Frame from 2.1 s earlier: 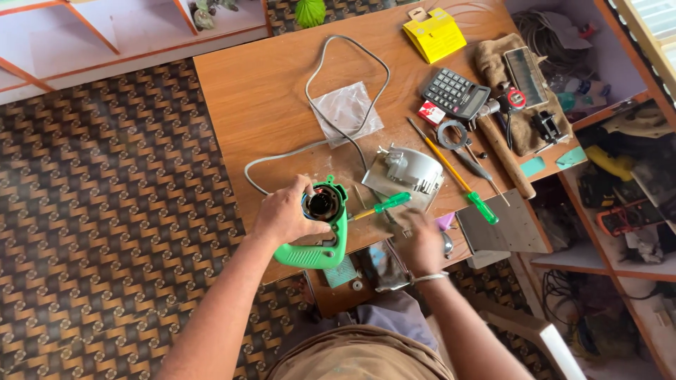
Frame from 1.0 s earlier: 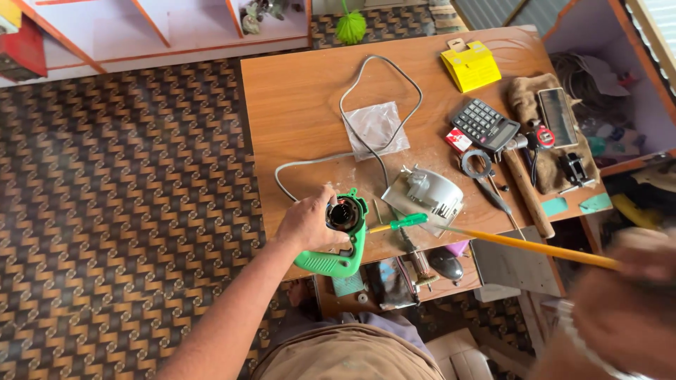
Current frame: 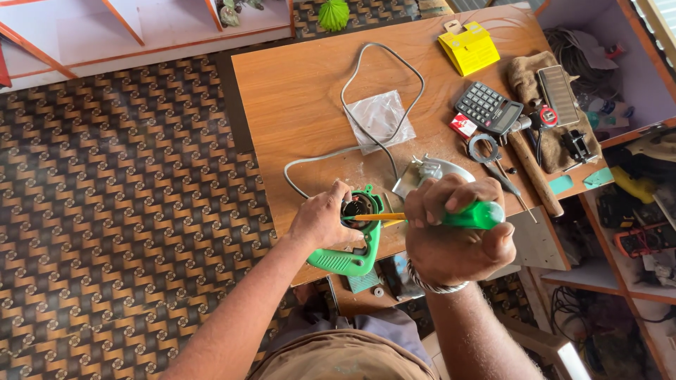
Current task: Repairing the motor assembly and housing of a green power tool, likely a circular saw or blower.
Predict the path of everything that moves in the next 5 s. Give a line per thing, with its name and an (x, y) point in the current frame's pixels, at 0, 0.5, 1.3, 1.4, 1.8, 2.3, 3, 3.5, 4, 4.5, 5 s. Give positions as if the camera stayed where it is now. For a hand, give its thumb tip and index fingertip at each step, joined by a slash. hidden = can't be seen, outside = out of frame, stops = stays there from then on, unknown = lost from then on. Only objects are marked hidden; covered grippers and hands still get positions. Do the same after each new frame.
green power tool housing: (354, 230) (353, 230) (339, 245) (345, 234) (345, 235) (347, 238) (353, 233) stops
long yellow screwdriver with green handle: (417, 216) (404, 218) (372, 224) (383, 213) (334, 214) (337, 213) (385, 221) (385, 209) (377, 222) (377, 200) (369, 210)
left hand: (362, 238)/(346, 196) (360, 239)/(345, 196) (361, 230)/(354, 190) (363, 231)/(352, 177) (358, 237)/(344, 197) (362, 237)/(351, 186) (364, 237)/(358, 166) stops
right hand: (513, 229)/(456, 212) (491, 235)/(435, 219) (407, 225)/(361, 210) (421, 206)/(374, 205) (383, 187)/(337, 205) (369, 219)/(349, 198) (438, 137)/(387, 184) (425, 152)/(384, 191) (419, 182)/(376, 193) (436, 191)/(368, 193) (407, 226)/(367, 203)

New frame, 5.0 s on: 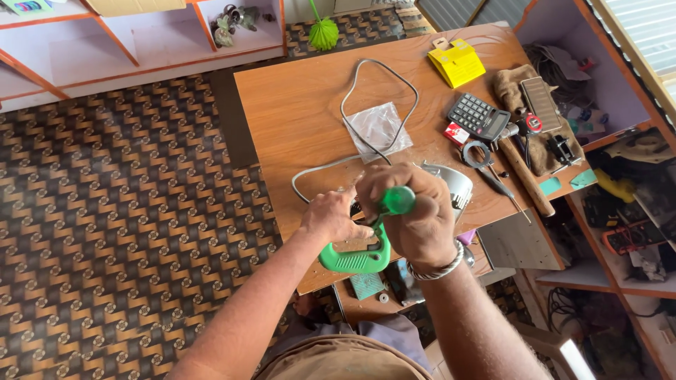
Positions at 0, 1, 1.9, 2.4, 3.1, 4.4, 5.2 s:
green power tool housing: (358, 239) (355, 242) (354, 243) (356, 244) (357, 242) (368, 236) (328, 209)
long yellow screwdriver with green handle: (393, 203) (378, 207) (389, 202) (395, 203) (420, 191) (416, 225) (397, 200)
left hand: (371, 239)/(357, 174) (369, 237)/(354, 174) (365, 237)/(355, 173) (367, 236)/(356, 173) (373, 239)/(357, 175) (364, 229)/(357, 219) (298, 206)/(295, 198)
right hand: (424, 217)/(383, 202) (386, 217)/(373, 202) (380, 222)/(373, 207) (392, 213)/(378, 208) (413, 203)/(393, 199) (383, 230)/(387, 228) (368, 220)/(371, 221)

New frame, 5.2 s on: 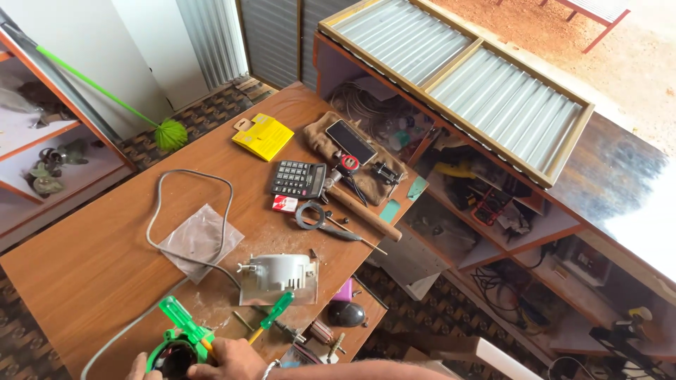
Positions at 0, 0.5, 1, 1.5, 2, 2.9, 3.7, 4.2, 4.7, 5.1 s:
green power tool housing: (175, 359) outside (182, 365) (179, 373) (190, 366) outside outside outside outside outside
long yellow screwdriver with green handle: (205, 342) (212, 348) (232, 333) (231, 339) (235, 344) (318, 228) (318, 250) stops
left hand: (158, 360)/(152, 351) outside outside outside/(247, 374) outside/(259, 369) outside outside outside outside outside
right hand: (192, 374)/(212, 361) (190, 376)/(199, 360) (202, 336)/(213, 341) (198, 343)/(210, 346) (204, 351)/(214, 351) (319, 240)/(315, 230) (233, 379)/(227, 374) outside outside outside

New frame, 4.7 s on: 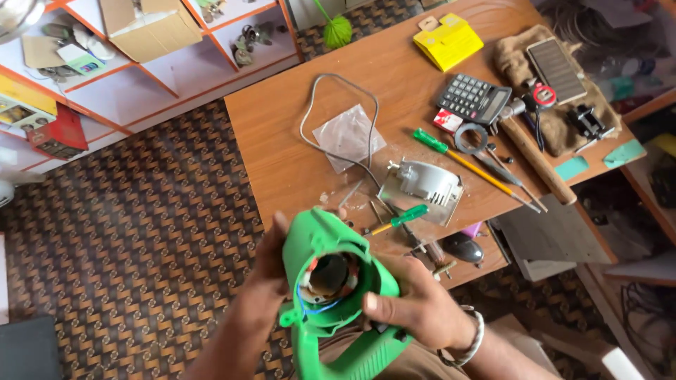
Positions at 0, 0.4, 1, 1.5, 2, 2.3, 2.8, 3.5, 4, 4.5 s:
green power tool housing: (336, 296) (317, 305) (304, 296) (281, 327) (359, 334) (383, 323) (394, 322) (386, 333) (394, 339) (396, 345)
long yellow screwdriver with green handle: (473, 169) (473, 169) (473, 169) (473, 169) (457, 170) (495, 149) (597, 350) outside outside outside
left hand: (277, 213)/(340, 216) (272, 220)/(322, 221) (268, 230)/(312, 234) (253, 243)/(296, 247) (286, 271)/(332, 249) (309, 266)/(357, 242) (321, 257)/(369, 238) (320, 263)/(367, 243) (328, 271)/(379, 247) (325, 275)/(391, 254)
right hand: (365, 303)/(350, 275) (346, 326)/(364, 260) outside/(279, 309) (450, 250)/(454, 242) (490, 196)/(491, 190) (505, 181)/(508, 178) outside/(672, 297) (465, 369)/(471, 346) (463, 365)/(475, 351) (460, 374)/(471, 361)

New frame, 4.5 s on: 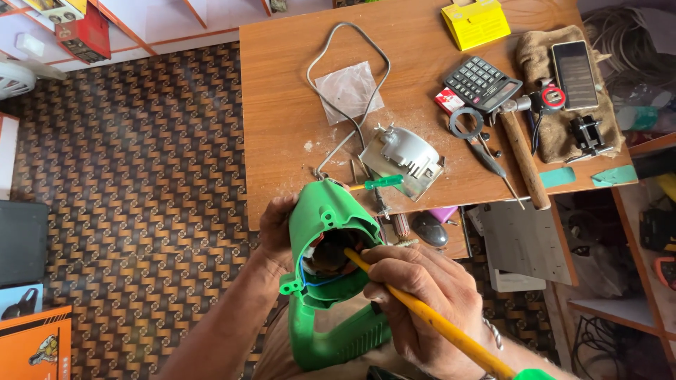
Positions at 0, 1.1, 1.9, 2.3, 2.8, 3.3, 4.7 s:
green power tool housing: (334, 272) (347, 272) (346, 270) (347, 272) (345, 275) stops
long yellow screwdriver with green handle: (438, 322) (459, 319) (443, 312) (423, 324) (422, 324) (415, 328) (430, 328)
left hand: (286, 194)/(354, 194) (298, 203)/(339, 204) (294, 212)/(326, 213) (299, 212)/(334, 213) stops
right hand: (369, 283)/(380, 270) (411, 297)/(417, 279) (384, 279)/(392, 262) (375, 284)/(381, 265) (373, 290)/(378, 269) (365, 288)/(371, 270) (376, 295)/(384, 273)

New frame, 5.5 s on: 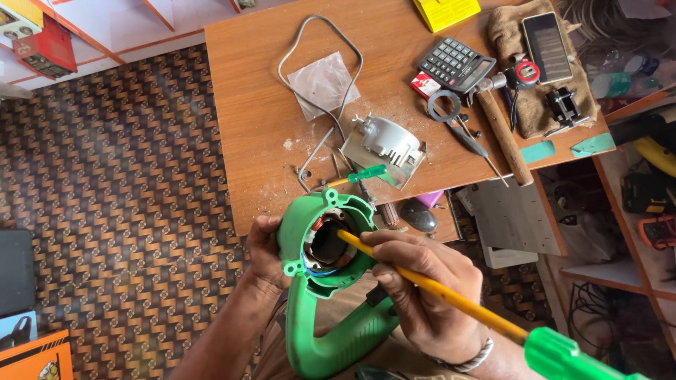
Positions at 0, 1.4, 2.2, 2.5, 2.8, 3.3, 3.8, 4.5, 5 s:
green power tool housing: (332, 279) (331, 280) (331, 281) (330, 279) (336, 277) (327, 278) (315, 274) (260, 285) (268, 252)
long yellow screwdriver with green handle: (475, 311) (496, 261) (478, 237) (492, 255) (498, 238) (487, 197) (531, 156) (413, 107) (301, 119)
left hand: (274, 217)/(313, 211) (270, 219)/(306, 216) (269, 222)/(323, 197) (267, 220)/(324, 193) (271, 218)/(326, 191) (260, 217)/(325, 187) (249, 224)/(309, 196) (209, 227)/(262, 196) (218, 209)/(255, 200)
right hand: (374, 266)/(381, 248) (390, 252)/(389, 237) (378, 244)/(374, 230) (393, 251)/(390, 237) (419, 240)/(409, 230) (461, 205)/(442, 203) (524, 159)/(500, 178) (422, 131)/(432, 122) (232, 295)/(232, 254)

